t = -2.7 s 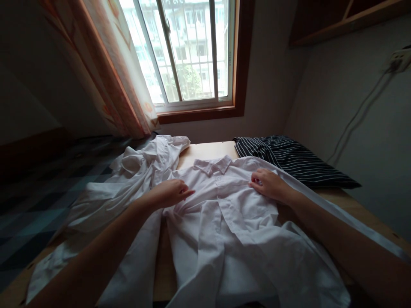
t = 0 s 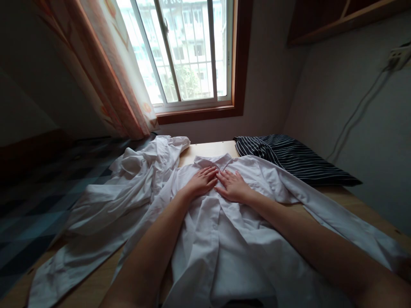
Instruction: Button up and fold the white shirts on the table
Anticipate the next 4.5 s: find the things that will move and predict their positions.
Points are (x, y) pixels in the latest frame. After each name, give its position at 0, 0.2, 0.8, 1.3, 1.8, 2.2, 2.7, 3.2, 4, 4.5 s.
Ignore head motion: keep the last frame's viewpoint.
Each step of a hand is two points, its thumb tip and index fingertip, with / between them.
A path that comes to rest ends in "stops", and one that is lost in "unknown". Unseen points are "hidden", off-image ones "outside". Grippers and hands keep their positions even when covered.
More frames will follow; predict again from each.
left hand: (217, 180)/(219, 171) (218, 182)/(218, 172) (220, 184)/(218, 171) (220, 185)/(218, 171) (210, 173)/(205, 165) (212, 173)/(207, 164) (212, 169)/(207, 164) (213, 168)/(209, 162) (214, 172)/(219, 165) (213, 173)/(220, 168)
right hand: (215, 188)/(215, 175) (219, 189)/(222, 177) (225, 174)/(230, 164) (228, 166)/(232, 160) (228, 169)/(233, 160) (225, 171)/(220, 164) (214, 166)/(218, 164) (214, 167)/(217, 161) (214, 169)/(217, 161) (219, 165)/(217, 163)

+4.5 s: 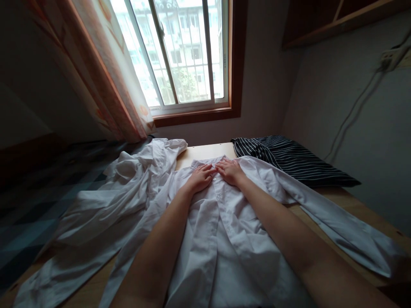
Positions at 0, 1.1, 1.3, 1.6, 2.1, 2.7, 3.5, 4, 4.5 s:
white collared button-up shirt: (222, 221) (223, 221) (224, 222) (225, 223) (225, 221) (224, 220) (225, 221) (224, 219) (222, 202)
left hand: (211, 176)/(218, 170) (217, 178)/(215, 172) (216, 178)/(214, 167) (218, 178)/(216, 169) (223, 184)/(217, 169) (223, 185)/(218, 169) (188, 169)/(184, 164) unknown
right hand: (217, 168)/(215, 165) (217, 173)/(217, 165) (218, 192)/(217, 179) (226, 215)/(218, 197) (225, 185)/(221, 177) (223, 169)/(228, 162) (253, 158)/(257, 154) (258, 152)/(260, 154) (255, 131)/(254, 133)

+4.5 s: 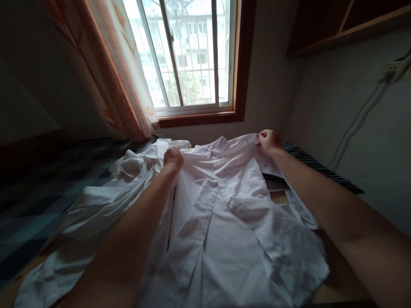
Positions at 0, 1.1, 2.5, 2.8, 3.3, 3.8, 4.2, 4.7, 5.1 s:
left hand: (181, 149)/(179, 150) (207, 183)/(209, 185) (222, 183)/(218, 190) (222, 184)/(217, 191) stops
right hand: (259, 135)/(257, 137) (221, 192)/(221, 185) (223, 181)/(223, 182) (222, 183)/(221, 185) (222, 188)/(221, 187) (223, 187)/(223, 188) (223, 188)/(222, 189) stops

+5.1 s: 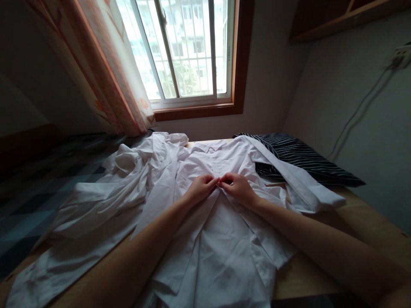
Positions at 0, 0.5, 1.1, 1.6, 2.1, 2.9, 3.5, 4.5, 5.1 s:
left hand: (220, 179)/(215, 188) (219, 181)/(214, 188) (220, 180)/(215, 187) (220, 184)/(217, 188) (215, 188)/(211, 191) (207, 216)/(206, 216) (226, 195)/(219, 202) (229, 197)/(227, 205) (232, 199)/(228, 205)
right hand: (219, 183)/(218, 185) (219, 181)/(221, 186) (219, 181)/(222, 187) (220, 181)/(222, 188) (223, 179)/(221, 182) (238, 205)/(236, 205) (233, 195)/(234, 197) (231, 199)/(233, 201) (233, 195)/(234, 201)

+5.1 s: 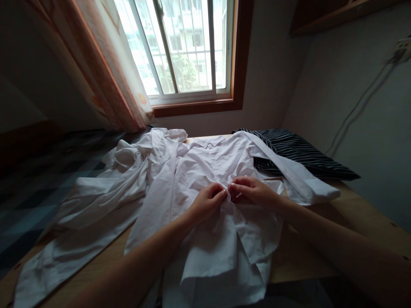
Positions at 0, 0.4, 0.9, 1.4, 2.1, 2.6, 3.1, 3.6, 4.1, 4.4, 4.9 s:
left hand: (229, 192)/(225, 198) (229, 192)/(225, 198) (230, 191)/(228, 195) (230, 189)/(228, 198) (228, 189)/(223, 198) (227, 190)/(221, 199) (228, 191)/(220, 198) (228, 192)/(222, 197) (221, 192)/(221, 195) (218, 188)/(218, 190) (232, 218)/(228, 218)
right hand: (230, 188)/(231, 194) (227, 193)/(227, 192) (227, 190)/(229, 193) (227, 193)/(229, 197) (226, 191)/(228, 197) (227, 189)/(232, 197) (227, 190)/(231, 198) (227, 187)/(231, 195) (226, 189)/(228, 197) (228, 191)/(229, 193) (237, 230)/(229, 211)

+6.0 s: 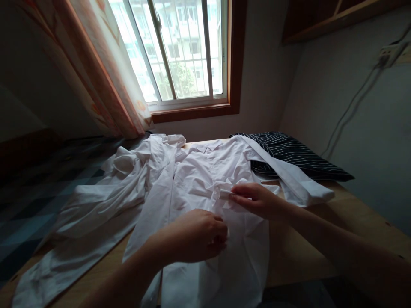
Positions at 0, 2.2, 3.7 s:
white collared button-up shirt: (218, 203) (230, 208) (230, 207)
left hand: (220, 245)/(220, 252) (224, 218)/(235, 211) (247, 301)/(246, 281)
right hand: (230, 199)/(237, 206) (314, 183)/(307, 185) (260, 148)/(263, 154)

